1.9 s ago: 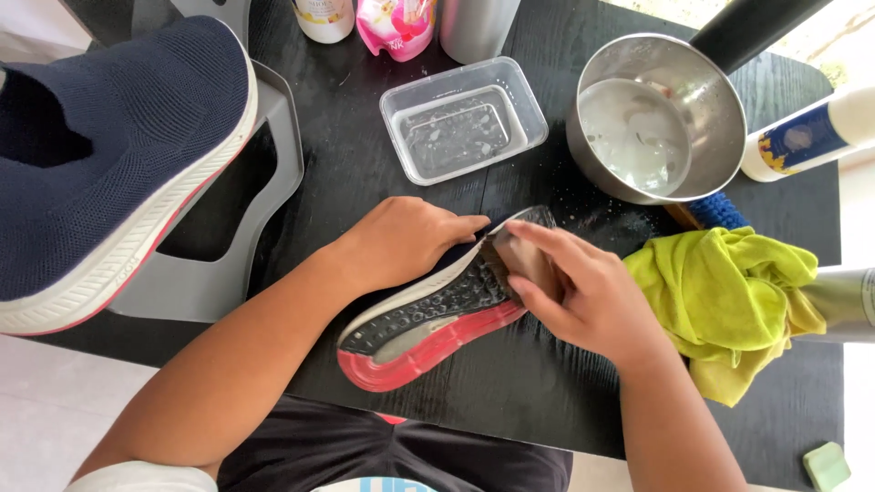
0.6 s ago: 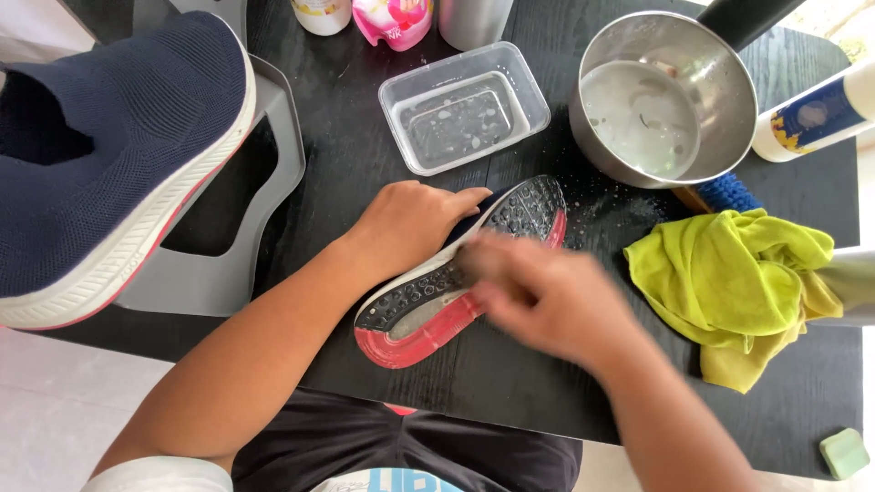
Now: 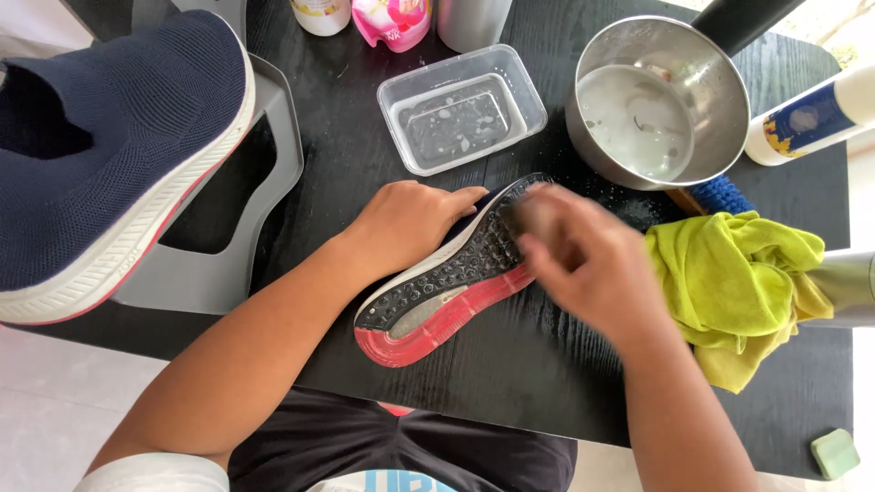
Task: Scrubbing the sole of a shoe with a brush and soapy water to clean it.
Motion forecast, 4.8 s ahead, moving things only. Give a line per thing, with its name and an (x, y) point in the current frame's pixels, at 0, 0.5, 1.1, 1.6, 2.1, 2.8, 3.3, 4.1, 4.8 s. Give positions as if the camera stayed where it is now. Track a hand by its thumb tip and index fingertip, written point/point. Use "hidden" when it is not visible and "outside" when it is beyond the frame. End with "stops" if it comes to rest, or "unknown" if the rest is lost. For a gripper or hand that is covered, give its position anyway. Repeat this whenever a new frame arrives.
brown wooden scrub brush: (536, 224) (510, 238) (573, 204) (576, 196) (503, 275) (578, 205) (546, 218) (500, 273) (580, 206)
right hand: (519, 255)/(519, 206) (496, 271)/(491, 225) (550, 230)/(560, 176) (563, 211)/(575, 158) (495, 294)/(485, 246) (556, 230)/(576, 172) (542, 231)/(557, 169) (490, 280)/(496, 243) (548, 232)/(567, 181)

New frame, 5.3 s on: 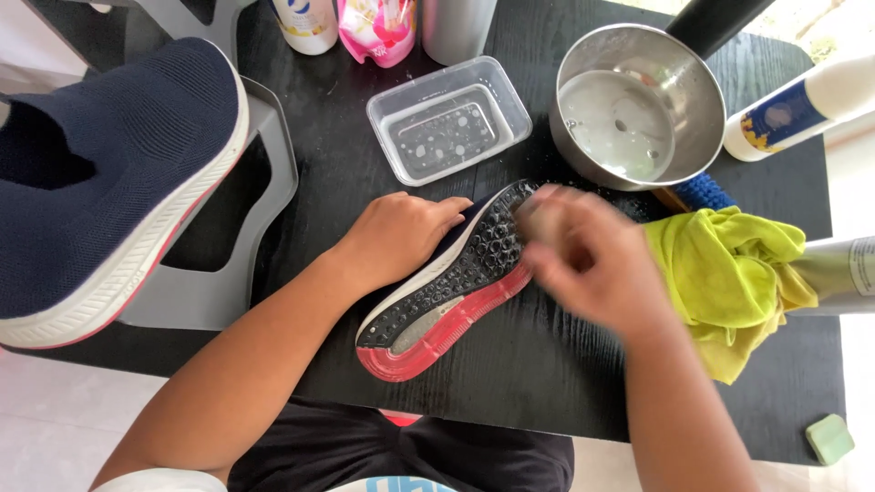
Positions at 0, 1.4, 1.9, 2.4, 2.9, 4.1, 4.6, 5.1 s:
brown wooden scrub brush: (541, 228) (542, 211) (529, 227) (554, 212) (547, 214) (499, 242) (555, 198) (531, 215)
right hand: (520, 252)/(536, 202) (528, 227)/(537, 175) (512, 259)/(515, 218) (523, 243)/(544, 215) (524, 240)/(537, 200) (499, 265)/(494, 220) (539, 217)/(547, 167) (522, 239)/(529, 196)

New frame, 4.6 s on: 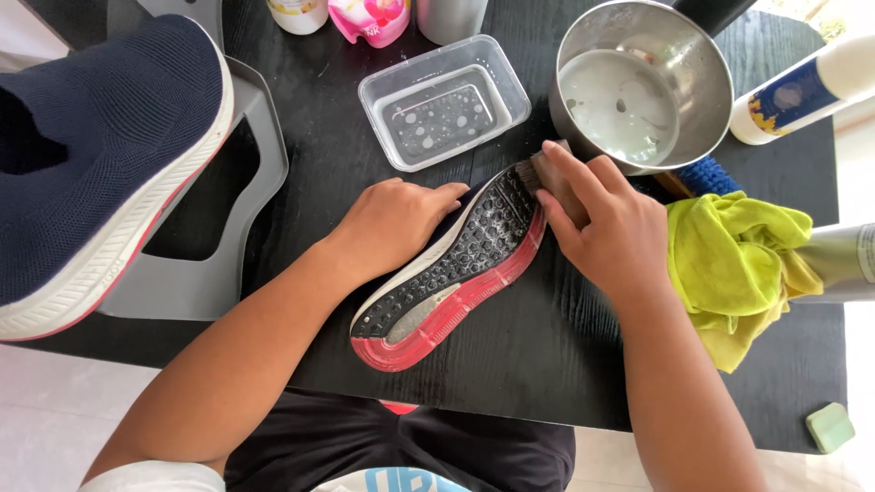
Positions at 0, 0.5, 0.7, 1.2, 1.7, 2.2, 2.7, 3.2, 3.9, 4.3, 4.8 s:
brown wooden scrub brush: (554, 183) (529, 201) (522, 211) (561, 190) (542, 209) (567, 195) (550, 208) (514, 228) (499, 243) (506, 243) (541, 198)
left hand: (454, 201)/(460, 194) (450, 200)/(458, 192) (452, 201)/(458, 194) (453, 201)/(459, 195) (452, 206)/(464, 198) (456, 216)/(466, 211) (458, 206)/(456, 201) (454, 203)/(451, 198) (451, 207)/(459, 193) (454, 199)/(453, 202) (455, 198)/(454, 198)
right hand: (537, 203)/(545, 150) (519, 226)/(526, 181) (516, 240)/(510, 194) (543, 216)/(549, 162) (537, 228)/(543, 167) (549, 216)/(557, 158) (529, 233)/(534, 191) (499, 256)/(503, 218) (495, 273)/(477, 231) (492, 264)/(495, 228) (523, 235)/(526, 179)

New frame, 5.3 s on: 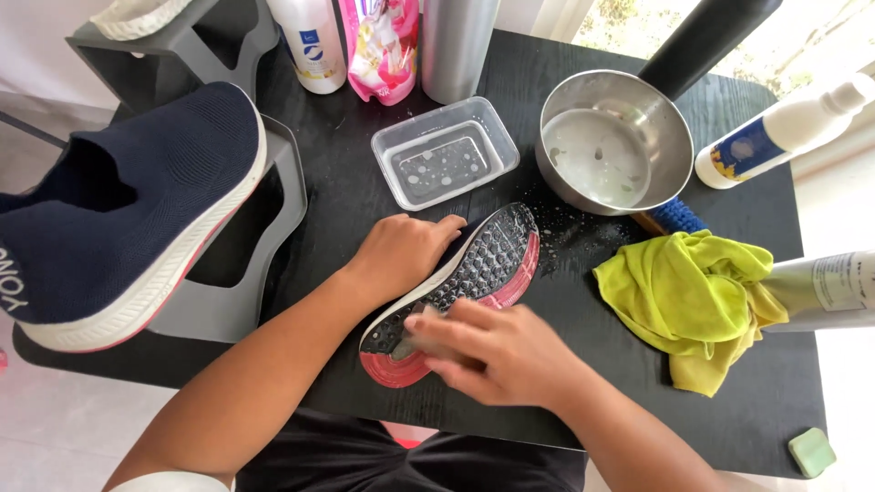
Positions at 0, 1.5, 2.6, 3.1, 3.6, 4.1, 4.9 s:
navy sneaker with black and red sole: (454, 290) (448, 297) (446, 305) stops
brown wooden scrub brush: (432, 340) (477, 285) (516, 260) (549, 229) (528, 243) (534, 234) (548, 229)
left hand: (454, 237)/(459, 224) (453, 236)/(462, 226) (444, 241)/(466, 232) (453, 247)/(463, 242) (455, 245)/(456, 239) (462, 244)/(464, 239) (460, 245)/(464, 240)
right hand: (438, 349)/(414, 319) (461, 311)/(459, 278) (514, 275)/(512, 229) (537, 251)/(539, 202) (523, 261)/(525, 209) (522, 260)/(521, 212) (533, 250)/(533, 203)

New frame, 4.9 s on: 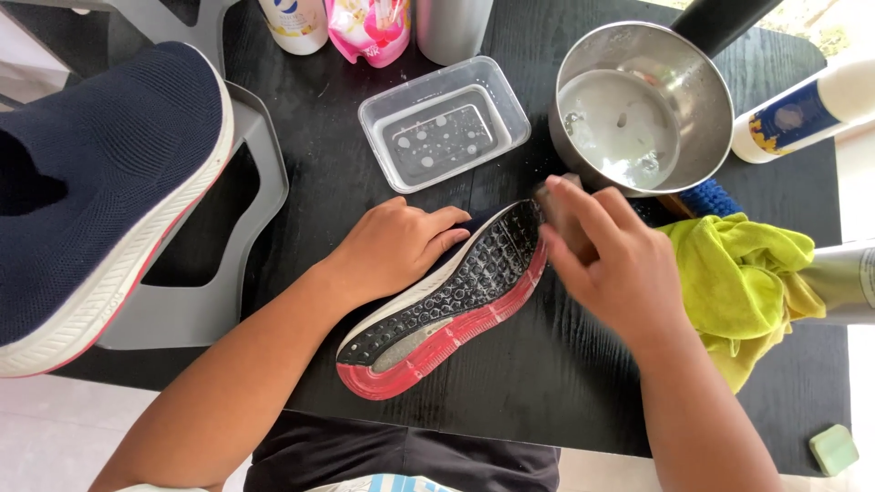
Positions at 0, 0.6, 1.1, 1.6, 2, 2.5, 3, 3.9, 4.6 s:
brown wooden scrub brush: (565, 217) (537, 231) (562, 221) (539, 238) (542, 228) (521, 248) (505, 258) (571, 212) (512, 262)
right hand: (546, 240)/(548, 186) (521, 259)/(525, 214) (536, 250)/(541, 204) (512, 265)/(523, 225) (528, 261)/(531, 221) (511, 273)/(507, 237) (495, 290)/(492, 242) (545, 238)/(549, 189) (512, 275)/(509, 224)

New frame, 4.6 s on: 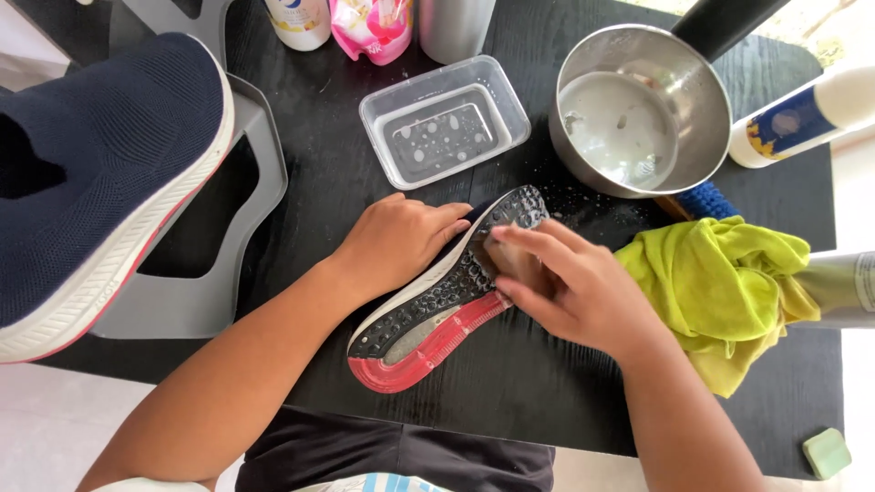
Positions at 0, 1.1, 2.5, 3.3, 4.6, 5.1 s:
navy sneaker with black and red sole: (446, 291) (483, 271) (474, 283) (463, 281) (479, 271) (477, 269)
brown wooden scrub brush: (510, 260) (447, 323) (543, 243) (483, 294) (444, 346) (452, 342)
left hand: (462, 226)/(466, 210) (484, 220)/(484, 208) stops
right hand: (509, 273)/(508, 222) (440, 344)/(423, 305) (526, 273)/(512, 229) (483, 319)/(462, 282) (429, 398)/(422, 331) (428, 377)/(449, 312)

